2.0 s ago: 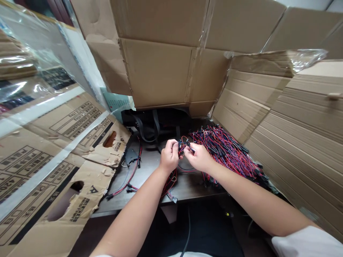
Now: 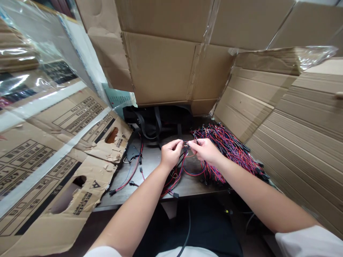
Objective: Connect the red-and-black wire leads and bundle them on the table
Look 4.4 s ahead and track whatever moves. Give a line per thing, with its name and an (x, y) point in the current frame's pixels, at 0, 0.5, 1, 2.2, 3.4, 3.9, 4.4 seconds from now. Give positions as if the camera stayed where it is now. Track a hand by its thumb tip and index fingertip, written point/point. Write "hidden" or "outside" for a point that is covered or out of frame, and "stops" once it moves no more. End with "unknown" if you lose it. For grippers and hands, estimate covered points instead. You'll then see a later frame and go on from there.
red, black and blue wire harness: (188, 152) (188, 153) (190, 155) (185, 150) (208, 152) (230, 141) (221, 151)
red-and-black wire leads with connectors: (173, 176) (173, 176) (174, 177) (170, 163) (166, 163) (163, 165) (174, 171)
left hand: (183, 142)/(185, 143) (183, 143)/(185, 144) (183, 149)/(182, 139) (171, 132)/(172, 139) (169, 140)/(166, 130) (163, 140)/(160, 137) (209, 171)/(206, 141)
right hand: (187, 142)/(194, 150) (189, 142)/(190, 147) (191, 142)/(191, 147) (190, 138)/(189, 143) (253, 144)/(240, 137) (269, 130)/(256, 123) (249, 124)/(233, 123)

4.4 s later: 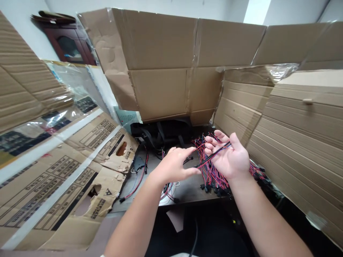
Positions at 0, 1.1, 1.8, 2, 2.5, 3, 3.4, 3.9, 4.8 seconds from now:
red, black and blue wire harness: (210, 157) (206, 180) (196, 206) (194, 202) (194, 207) (195, 207) (198, 208) (197, 208) (195, 213)
left hand: (201, 175)/(198, 149) (187, 190)/(186, 191) (191, 181)/(192, 185) (190, 180)/(190, 185) (191, 182)/(191, 191) (189, 182)/(189, 189) (190, 185)/(189, 191) (193, 188)/(191, 196) (191, 191)/(189, 199)
right hand: (231, 133)/(217, 133) (212, 155)/(206, 157) (191, 185)/(195, 198) (191, 183)/(190, 196) (192, 185)/(192, 190) (192, 185)/(191, 183) (194, 186)/(195, 182) (195, 187)/(196, 181) (195, 192)/(194, 186)

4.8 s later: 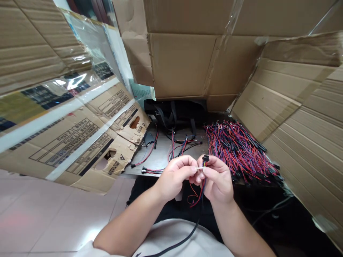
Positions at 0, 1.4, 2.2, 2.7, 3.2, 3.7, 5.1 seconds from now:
red, black and blue wire harness: (202, 186) (201, 187) (228, 175) (256, 190) (251, 146) (236, 136) (191, 142)
left hand: (200, 167)/(196, 173) (196, 170)/(193, 173) (222, 201)/(216, 171) (218, 211)/(221, 218) (211, 203)/(210, 183) (208, 203)/(210, 193) (199, 133)/(200, 137)
right hand: (205, 169)/(204, 163) (203, 169)/(203, 164) (255, 171)/(257, 166) (329, 170)/(342, 166) (258, 109)/(260, 108) (231, 112)/(234, 106) (198, 126)/(200, 120)

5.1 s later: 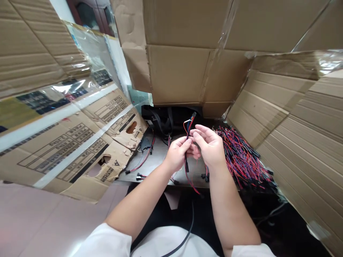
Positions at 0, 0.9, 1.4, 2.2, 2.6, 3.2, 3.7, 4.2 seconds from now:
red, black and blue wire harness: (187, 148) (156, 145) (152, 148) (151, 150) (149, 153) (149, 157) (165, 172) (169, 174)
left hand: (194, 139)/(196, 144) (140, 124)/(144, 123) (132, 126)/(135, 126) (131, 127)/(134, 127) (131, 127)/(132, 128) (133, 128)/(135, 130) (158, 138)/(159, 139) (162, 144)/(163, 146)
right hand: (194, 133)/(195, 127) (197, 180)/(187, 172) (199, 184)/(188, 172) (199, 188)/(187, 171) (196, 197)/(186, 179) (190, 204)/(177, 188) (228, 251)/(175, 193) (174, 184)/(177, 182)

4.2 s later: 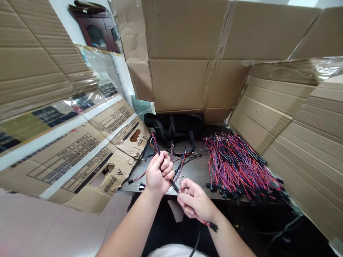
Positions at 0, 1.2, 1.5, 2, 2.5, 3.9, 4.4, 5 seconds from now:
red, black and blue wire harness: (173, 183) (175, 179) (175, 179) (176, 178) (176, 178) (173, 175) stops
left hand: (165, 153)/(166, 155) (175, 159)/(180, 163) (177, 162)/(180, 166) (179, 164)/(181, 167) (181, 164)/(180, 170) (164, 152)/(167, 155) (166, 153)/(168, 154) (167, 154)/(169, 153)
right hand: (178, 195)/(181, 192) (188, 182)/(184, 185) (188, 182)/(184, 185) (188, 182)/(185, 184) (188, 181)/(185, 184) (194, 185)/(186, 174) (193, 183)/(185, 180) (194, 183)/(186, 179)

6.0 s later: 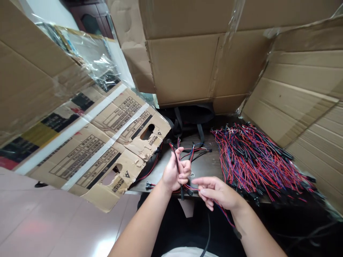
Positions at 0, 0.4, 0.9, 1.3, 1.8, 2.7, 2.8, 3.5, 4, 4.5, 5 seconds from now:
red, black and blue wire harness: (181, 181) (182, 180) (186, 181) (187, 179) (187, 178) (248, 160) (249, 151) (240, 155) hidden hidden hidden
red-and-black wire leads with connectors: (179, 144) (179, 144) (179, 144) (179, 144) (179, 144) (179, 144) (179, 144) (179, 144) (179, 144) (178, 163) (177, 165)
left hand: (174, 150)/(185, 151) (179, 153)/(182, 149) (183, 154)/(183, 157) (189, 157)/(187, 158) (190, 159)/(189, 160) (186, 159)/(190, 159) (187, 159)/(190, 160) (186, 160)/(189, 161) (188, 161)/(186, 158) (181, 167)/(177, 171) (174, 162)/(174, 167)
right hand: (199, 191)/(190, 183) (200, 199)/(189, 188) (198, 191)/(188, 175) (184, 189)/(185, 188) (180, 187)/(182, 175) (235, 145)/(235, 147) (230, 137)/(237, 142) (225, 139)/(229, 138) (205, 148)/(199, 142) (186, 163)/(186, 160) (186, 164)/(184, 159)

